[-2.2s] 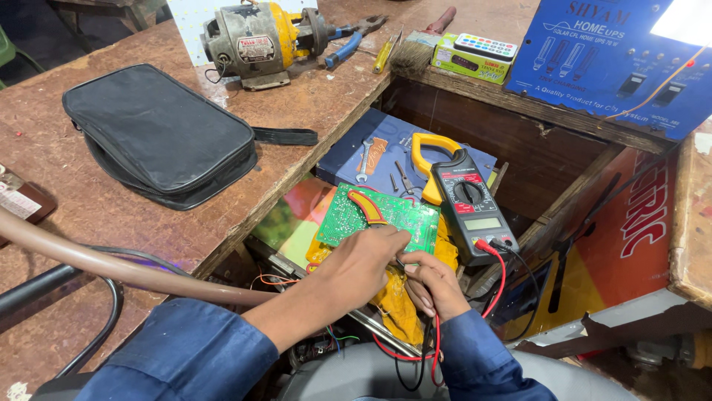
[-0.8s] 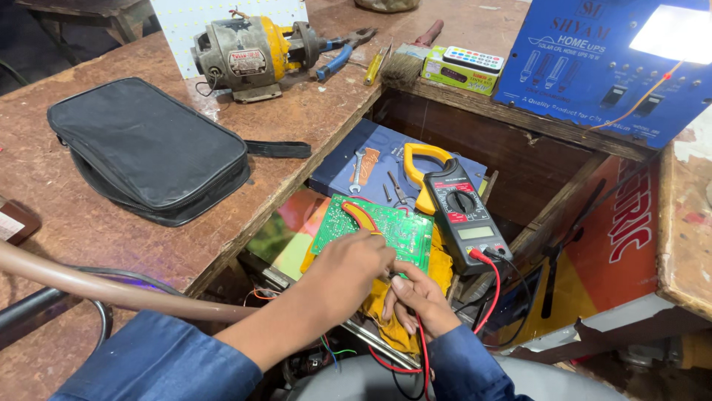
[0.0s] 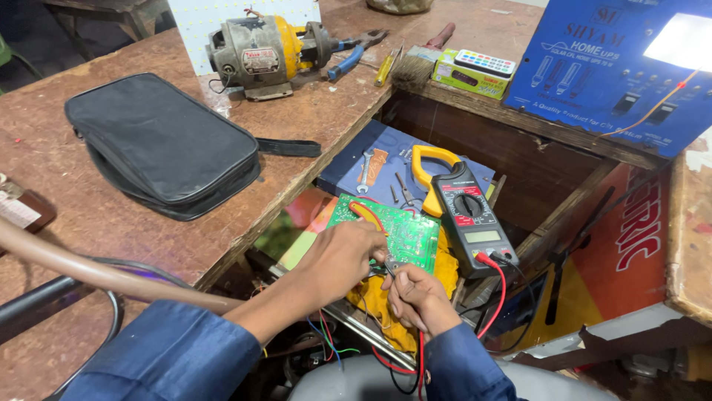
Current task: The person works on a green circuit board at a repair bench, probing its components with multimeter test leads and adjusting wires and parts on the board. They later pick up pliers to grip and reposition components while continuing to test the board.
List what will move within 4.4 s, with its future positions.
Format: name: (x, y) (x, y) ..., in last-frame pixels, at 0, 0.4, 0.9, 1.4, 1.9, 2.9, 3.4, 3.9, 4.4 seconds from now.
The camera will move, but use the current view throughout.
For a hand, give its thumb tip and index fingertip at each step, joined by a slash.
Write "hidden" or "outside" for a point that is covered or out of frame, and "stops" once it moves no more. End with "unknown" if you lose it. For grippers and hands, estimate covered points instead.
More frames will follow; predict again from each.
red test lead: (422, 351) (433, 365) (431, 364) (415, 353) (417, 358) (421, 358) stops
black test lead: (390, 273) (402, 284) (404, 284) (389, 265) (397, 272) (394, 279) stops
left hand: (363, 252)/(376, 253) (356, 244)/(373, 238) (382, 272)/(401, 265) (374, 256)/(378, 249) (373, 253)/(384, 252) (376, 253)/(380, 257) (373, 255)/(380, 258) stops
right hand: (402, 277)/(391, 287) (418, 292)/(402, 298) (415, 288)/(399, 294) (405, 273)/(382, 273) (410, 283)/(389, 284) stops

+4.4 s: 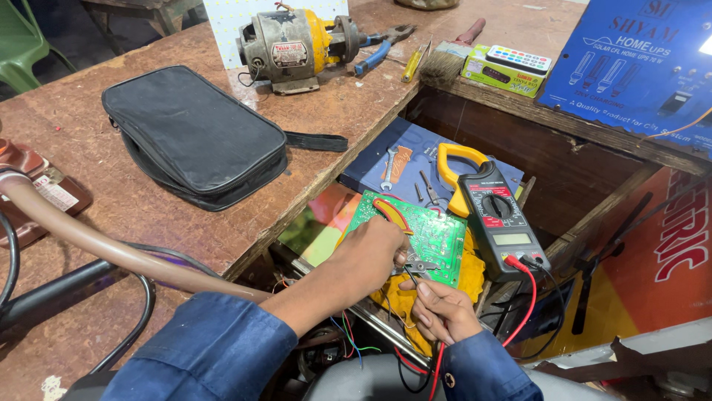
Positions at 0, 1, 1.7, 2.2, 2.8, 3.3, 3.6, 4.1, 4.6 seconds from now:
red test lead: (439, 359) (465, 371) (447, 369) (442, 368) (439, 368) (438, 363) (439, 355) (429, 335) (409, 361)
black test lead: (412, 277) (446, 289) (429, 288) (427, 290) (422, 291) (426, 284) (432, 280) stops
left hand: (390, 256)/(398, 258) (357, 241)/(372, 236) (414, 266)/(428, 257) (411, 276)/(414, 270) (419, 273)/(397, 278) (376, 254)/(373, 251) (391, 290)/(383, 265) (435, 352)/(407, 342) (415, 296)/(408, 294)
right hand: (426, 287)/(404, 290) (457, 298)/(436, 297) (440, 301)/(425, 297) (436, 301)/(422, 298) (431, 303)/(418, 300) (434, 294)/(421, 291) (440, 292)/(425, 287) (439, 292)/(430, 287) (433, 293)/(425, 279)

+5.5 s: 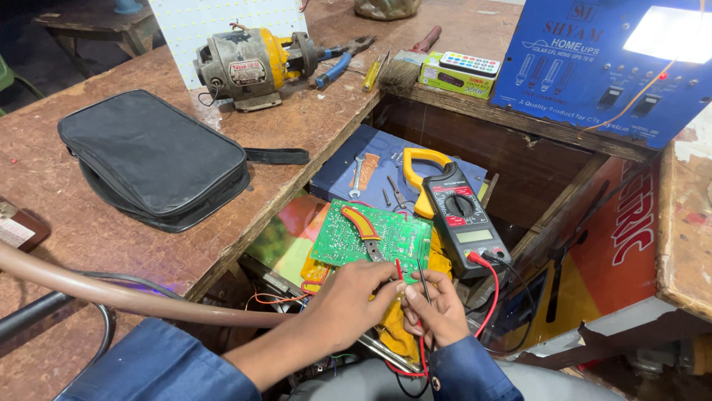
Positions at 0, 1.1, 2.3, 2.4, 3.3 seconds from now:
red and yellow handled pliers: (370, 245) (370, 245) (388, 233) (395, 238) hidden
black test lead: (424, 284) (417, 393) (435, 283) (436, 282) (441, 285)
left hand: (399, 287)/(392, 282) (340, 308)/(357, 274) (380, 264)/(390, 234) (385, 275)/(393, 252) (371, 304)/(384, 285)
right hand: (413, 296)/(415, 279) (421, 287)/(402, 281) (419, 285)/(415, 287) (421, 284)/(418, 285) (427, 284)/(423, 286)

